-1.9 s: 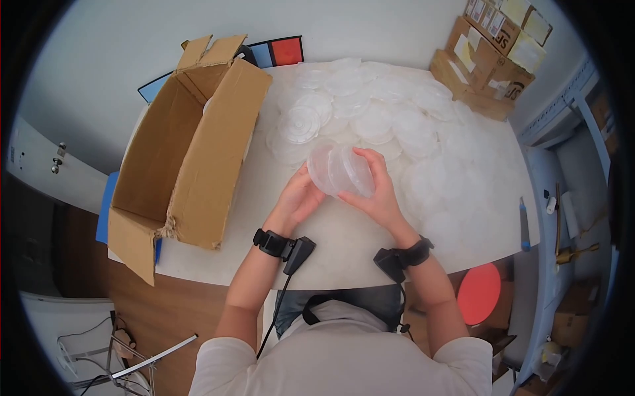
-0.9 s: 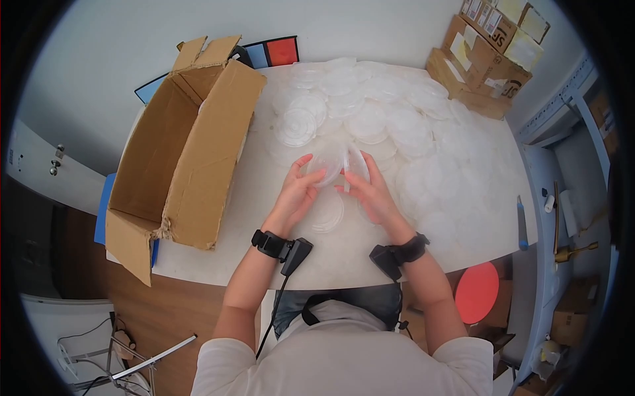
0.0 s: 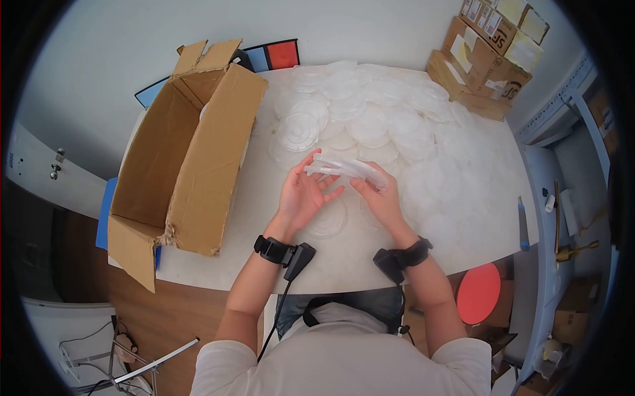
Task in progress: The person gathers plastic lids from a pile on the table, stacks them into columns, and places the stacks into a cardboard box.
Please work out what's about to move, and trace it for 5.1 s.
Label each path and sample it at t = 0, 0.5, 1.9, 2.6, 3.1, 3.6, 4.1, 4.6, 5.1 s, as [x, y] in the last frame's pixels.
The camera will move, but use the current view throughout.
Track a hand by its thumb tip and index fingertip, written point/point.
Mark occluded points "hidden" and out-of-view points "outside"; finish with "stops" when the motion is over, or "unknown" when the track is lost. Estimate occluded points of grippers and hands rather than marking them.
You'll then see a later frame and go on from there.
stack of clear plastic lids: [343, 170] [331, 183] [334, 186] [325, 182] [320, 185] [304, 173] [306, 177] [338, 200] [283, 169]
clear plastic lid: hidden hidden [375, 169] [376, 172] [377, 180] [379, 187] [369, 176] [342, 197] hidden
left hand: [301, 158]/[324, 151] [298, 159]/[323, 159] [308, 162]/[340, 152] [326, 176]/[325, 151] [328, 175]/[323, 152] [289, 161]/[306, 142] [290, 163]/[313, 144] [327, 176]/[356, 178] [275, 159]/[286, 140]
right hand: [350, 187]/[350, 163] [342, 196]/[339, 174] [357, 178]/[358, 173] [366, 172]/[370, 160] [329, 218]/[326, 182] [373, 226]/[362, 185] [368, 190]/[356, 167] [341, 194]/[342, 171] [336, 204]/[342, 193]

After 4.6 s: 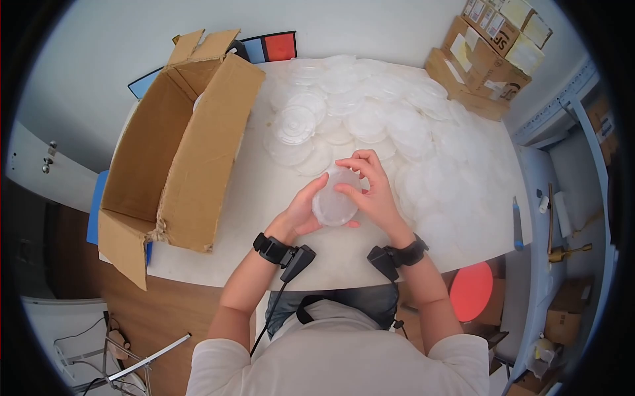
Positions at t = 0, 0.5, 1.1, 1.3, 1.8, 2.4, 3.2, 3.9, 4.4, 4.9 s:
stack of clear plastic lids: [335, 196] [279, 163] [296, 167] [305, 169] [329, 176] [316, 177] [297, 160] stops
clear plastic lid: [322, 213] [322, 213] [335, 203] [337, 202] [346, 189] [326, 184] hidden hidden hidden hidden
left hand: [325, 171]/[353, 174] [271, 153]/[282, 133] [305, 163]/[299, 136] [320, 173]/[310, 141] [348, 199]/[333, 146] [333, 192]/[321, 144] [312, 171]/[294, 145] [311, 170]/[286, 146] [316, 173]/[286, 147] [314, 176]/[285, 147]
right hand: [339, 190]/[340, 166] [332, 200]/[338, 189] [344, 185]/[351, 182] [349, 181]/[355, 180] [349, 168]/[354, 170] [333, 200]/[325, 171] [279, 128]/[290, 76] [301, 147]/[299, 119] [286, 101]/[295, 66] [301, 93]/[303, 66]

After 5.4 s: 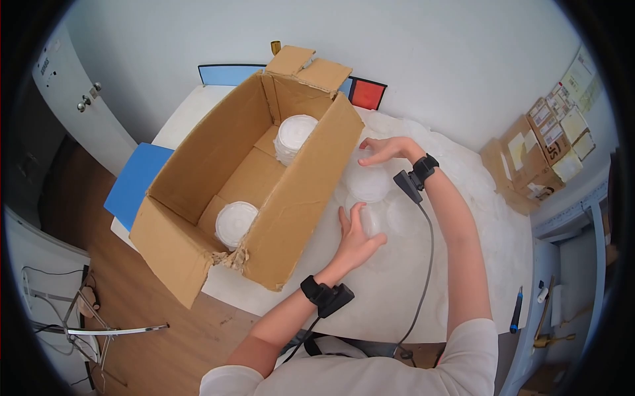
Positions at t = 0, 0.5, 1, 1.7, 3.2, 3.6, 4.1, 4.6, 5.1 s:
stack of clear plastic lids: [370, 222] [369, 220] [359, 209] [360, 211] [360, 211] [376, 230] [388, 243] [401, 258] [398, 261]
bunch of clear plastic lids: [370, 158] [374, 170] [399, 185] [433, 229] [437, 242] [435, 249] [446, 259] [410, 261] [405, 263]
left hand: [382, 238]/[361, 203] [380, 236]/[357, 201] [375, 224]/[351, 193] [380, 224]/[357, 189] [375, 224]/[359, 187] [388, 240]/[383, 196] [394, 250]/[401, 210] [408, 261]/[414, 225] [391, 250]/[404, 235]
right hand: [359, 167]/[364, 148] [376, 184]/[368, 149] [401, 199]/[393, 165] [442, 220]/[444, 209] [431, 255]/[436, 223] [442, 243]/[444, 232] [460, 251]/[455, 237] [416, 254]/[411, 241] [407, 268]/[413, 249]

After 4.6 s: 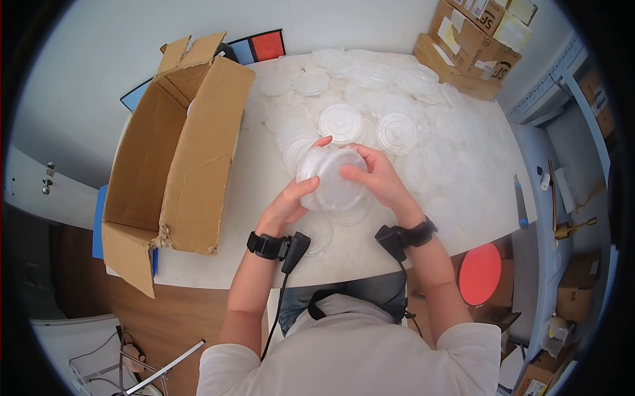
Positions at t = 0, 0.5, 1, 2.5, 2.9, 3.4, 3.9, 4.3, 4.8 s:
stack of clear plastic lids: [325, 179] [326, 183] [327, 185] [294, 158] [292, 158] [291, 158] [301, 161] [318, 171] [311, 163]
bunch of clear plastic lids: [340, 123] [340, 123] [340, 123] [356, 135] [320, 165] [346, 149] [337, 159] [337, 169] [332, 162]
left hand: [319, 177]/[331, 140] [309, 174]/[331, 155] [309, 181]/[339, 166] [308, 161]/[293, 129] [304, 164]/[285, 127] [296, 167]/[289, 128] [317, 188]/[304, 126] [324, 193]/[320, 133] [316, 181]/[305, 130]
right hand: [342, 169]/[336, 157] [335, 187]/[333, 164] [334, 178]/[336, 155] [353, 144]/[358, 130] [327, 186]/[316, 151] [361, 147]/[355, 133] [358, 145]/[344, 136] [343, 155]/[340, 141] [341, 169]/[336, 140]

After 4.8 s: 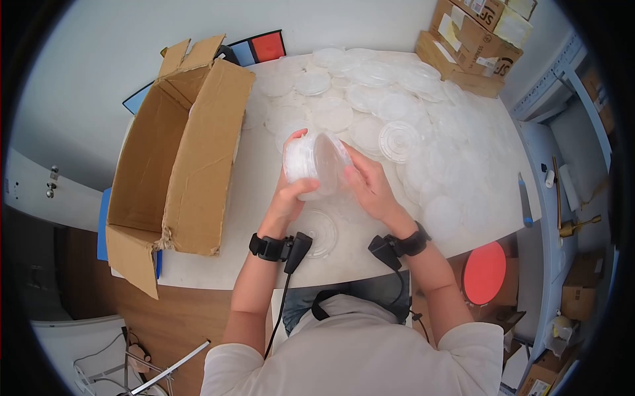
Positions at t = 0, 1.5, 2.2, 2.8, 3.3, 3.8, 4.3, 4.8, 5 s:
stack of clear plastic lids: [312, 164] [316, 166] [325, 177] [153, 105] [183, 104] [184, 107] [191, 103] [201, 100] [202, 99]
left hand: [316, 183]/[305, 131] [329, 182]/[305, 133] [340, 189]/[301, 138] [155, 97]/[164, 95] [184, 92]/[187, 93] [215, 82]/[215, 94] [225, 88]/[213, 97] [199, 83]/[219, 95] [192, 87]/[215, 94]
right hand: [341, 170]/[336, 141] [312, 215]/[327, 141] [328, 214]/[329, 143] [352, 166]/[358, 125] [351, 167]/[349, 138] [350, 171]/[345, 147] [351, 168]/[347, 147] [351, 171]/[347, 151] [352, 171]/[349, 152]

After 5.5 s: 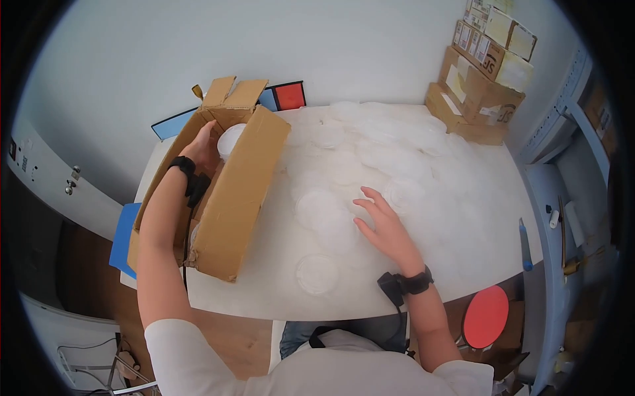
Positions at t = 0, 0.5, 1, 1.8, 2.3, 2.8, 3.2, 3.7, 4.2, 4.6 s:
handful of translucent round lids: [319, 211] [319, 211] [319, 211] [320, 211] [330, 208] [345, 188] [337, 201] [356, 191] [354, 189] [352, 197]
left hand: [214, 120]/[223, 137] [317, 277]/[305, 223] [328, 226]/[305, 169] [320, 180]/[308, 178] [332, 223]/[325, 178] [341, 218]/[335, 175] [337, 196]/[327, 169] [280, 168]/[284, 163] [311, 170]/[344, 166] [323, 173]/[336, 168]
right hand: [359, 221]/[358, 203] [353, 241]/[358, 207] [352, 261]/[352, 206] [338, 239]/[345, 198] [337, 238]/[347, 199] [349, 217]/[389, 171] [342, 231]/[362, 178] [358, 210]/[372, 182] [360, 204]/[373, 175] [349, 214]/[373, 174]

